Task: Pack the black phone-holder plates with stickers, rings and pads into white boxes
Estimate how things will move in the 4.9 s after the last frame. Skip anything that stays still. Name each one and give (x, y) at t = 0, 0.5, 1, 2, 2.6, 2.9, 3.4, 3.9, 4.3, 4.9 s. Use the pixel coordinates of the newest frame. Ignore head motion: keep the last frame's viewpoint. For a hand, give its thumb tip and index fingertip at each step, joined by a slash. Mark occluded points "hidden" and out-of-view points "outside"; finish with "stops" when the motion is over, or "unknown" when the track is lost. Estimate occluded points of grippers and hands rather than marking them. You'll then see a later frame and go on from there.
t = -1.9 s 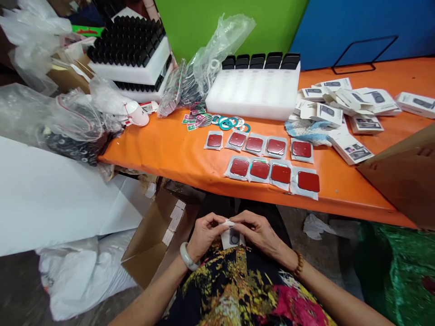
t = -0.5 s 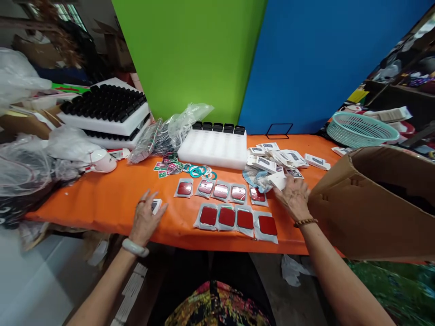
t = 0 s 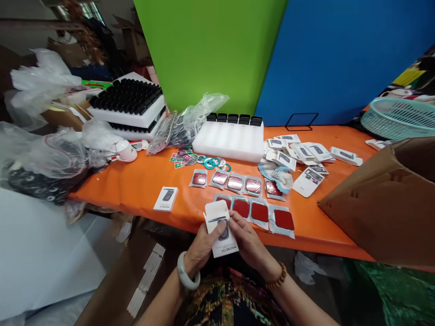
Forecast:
white product box: (222, 231) (200, 260) (203, 235) (226, 268) (237, 282) (234, 282) (227, 280) stops
bagged plate with red pad: (223, 201) (221, 206) (220, 213) (233, 226) (244, 257) (236, 256) hidden hidden hidden hidden
left hand: (225, 223)/(229, 218) (199, 242)/(211, 250) (204, 222)/(210, 221) (219, 256)/(241, 258) (228, 273)/(250, 275) (228, 278)/(248, 274) (225, 274)/(220, 253) (219, 273)/(214, 255) (219, 277)/(217, 265) (221, 262)/(215, 260)
right hand: (230, 218)/(221, 214) (221, 207)/(222, 198) (218, 213)/(216, 200) (239, 217)/(241, 211) (240, 244)/(238, 240) (234, 248)/(233, 242) (228, 276)/(224, 268) (234, 266)/(232, 261) (230, 277)/(226, 260) (231, 265)/(235, 258)

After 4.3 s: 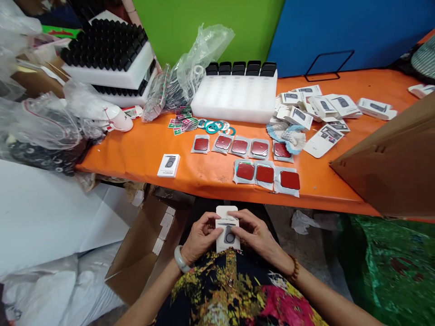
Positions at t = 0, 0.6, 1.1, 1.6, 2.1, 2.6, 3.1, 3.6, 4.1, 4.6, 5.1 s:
white product box: (228, 231) (229, 231) (228, 236) (227, 236) (224, 217) (166, 158) (171, 161) (166, 164) stops
white product box: (324, 140) (324, 140) (324, 140) (324, 140) (324, 140) (324, 140) (328, 134) (278, 158) (223, 218) (218, 212) (218, 211)
bagged plate with red pad: (245, 171) (245, 171) (245, 171) (245, 171) (245, 171) (245, 171) (245, 171) (245, 171) (245, 171) (243, 172) (250, 197)
left hand: (223, 228)/(221, 220) (224, 217)/(219, 216) (225, 228)/(224, 226) (223, 222)/(222, 225) (229, 221)/(221, 201) (175, 160)/(163, 145) (175, 161)/(166, 150) (222, 185)/(212, 160) (231, 223)/(233, 210) (211, 198)/(227, 204) (213, 201)/(228, 204)
right hand: (232, 228)/(229, 216) (234, 219)/(237, 213) (234, 228)/(230, 229) (230, 219)/(229, 225) (227, 207)/(226, 208) (287, 153)/(291, 139) (308, 146)/(320, 130) (292, 154)/(283, 153) (236, 174)/(239, 183) (241, 175)/(241, 164) (243, 190)/(238, 185)

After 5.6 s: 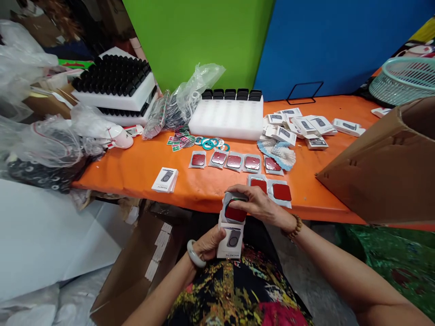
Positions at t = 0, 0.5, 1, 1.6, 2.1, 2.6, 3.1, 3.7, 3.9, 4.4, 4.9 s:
white product box: (230, 239) (233, 246) (231, 242) (231, 244) (232, 246) (232, 246) (231, 252) (231, 253) (224, 228) (161, 172) (166, 174)
white product box: (285, 135) (285, 135) (285, 135) (285, 135) (285, 135) (285, 135) (285, 135) (285, 135) (285, 135) (285, 135) (279, 128)
bagged plate with red pad: (235, 210) (234, 224) hidden hidden hidden hidden hidden hidden hidden hidden hidden
left hand: (224, 230)/(244, 231) (225, 239)/(247, 236) (235, 249)/(246, 241) (226, 238)/(224, 231) (227, 233)/(225, 240) (227, 232)/(223, 226) (227, 235)/(226, 237) (228, 241)/(228, 237) (232, 238)/(216, 208) (173, 172)/(153, 159) (174, 173)/(172, 166)
right hand: (231, 202)/(225, 195) (229, 219)/(229, 213) (233, 246)/(232, 242) (237, 235)/(237, 232) (236, 233)/(238, 238) (236, 233)/(238, 227) (235, 236)/(236, 239) (232, 240)/(235, 241) (226, 218)/(228, 218) (280, 159)/(280, 152) (280, 136)/(278, 126)

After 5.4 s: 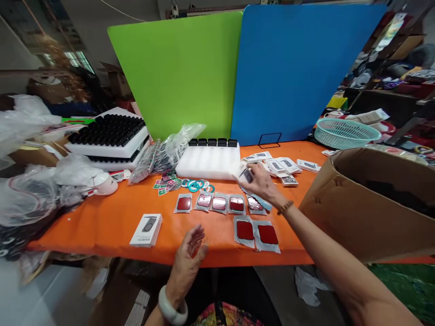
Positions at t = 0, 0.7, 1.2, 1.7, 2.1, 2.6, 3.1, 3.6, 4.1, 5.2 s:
white product box: (246, 175) (170, 288) (164, 291) (195, 295) (215, 307) (217, 315) (215, 317) (210, 313) (215, 319) (212, 324)
bagged plate with red pad: (184, 204) (182, 206) (174, 212) (199, 245) (218, 270) (219, 281) hidden hidden hidden hidden
left hand: (205, 241)/(201, 226) (153, 268)/(177, 265) (151, 273)/(173, 267) (178, 279)/(208, 286) (202, 293)/(230, 289) (208, 306)/(232, 301) (213, 325)/(233, 311) (209, 317)/(202, 291) (211, 301)/(211, 313) (210, 301)/(207, 301)
right hand: (239, 183)/(244, 171) (179, 203)/(180, 198) (183, 214)/(183, 206) (203, 240)/(211, 226) (220, 265)/(220, 254) (220, 279)/(213, 263) (218, 301)/(213, 306) (216, 302)/(217, 283) (217, 296)/(225, 302) (216, 298)/(216, 302)

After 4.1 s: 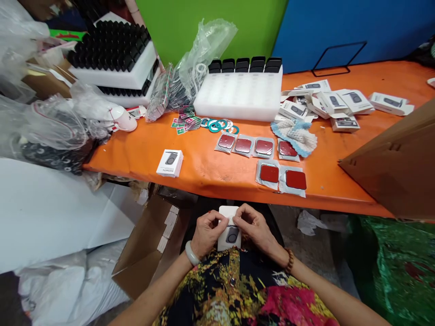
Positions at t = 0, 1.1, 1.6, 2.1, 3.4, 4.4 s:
white product box: (230, 230) (228, 233) (227, 232) (227, 236) (170, 159) (165, 162)
white product box: (295, 110) (295, 110) (295, 110) (295, 110) (291, 104) (207, 202)
left hand: (227, 219)/(226, 226) (227, 220)/(223, 219) (223, 213)/(221, 214) (225, 226)/(223, 224) (174, 156)/(166, 147) (203, 180)/(214, 180)
right hand: (233, 217)/(239, 222) (232, 218)/(232, 221) (227, 213)/(227, 216) (229, 227)/(223, 223) (286, 112)/(293, 100) (220, 216)/(196, 193)

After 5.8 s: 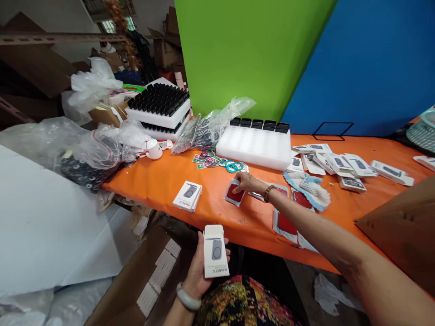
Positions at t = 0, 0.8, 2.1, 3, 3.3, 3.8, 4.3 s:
white product box: (215, 252) (251, 277) (264, 291) (256, 289) (257, 290) (259, 293) (257, 295)
bagged plate with red pad: (235, 192) (254, 235) hidden hidden hidden hidden hidden
left hand: (205, 231)/(222, 234) (237, 248)/(262, 262) (260, 293)/(248, 256) (248, 291)/(246, 274) (245, 276)/(247, 278) (249, 277)/(245, 276) (246, 268)/(242, 271)
right hand: (235, 192)/(236, 184) (257, 232)/(260, 223) (259, 292)/(257, 286) (261, 284)/(259, 273) (256, 281)/(249, 277) (261, 277)/(257, 282) (254, 272)/(257, 277)

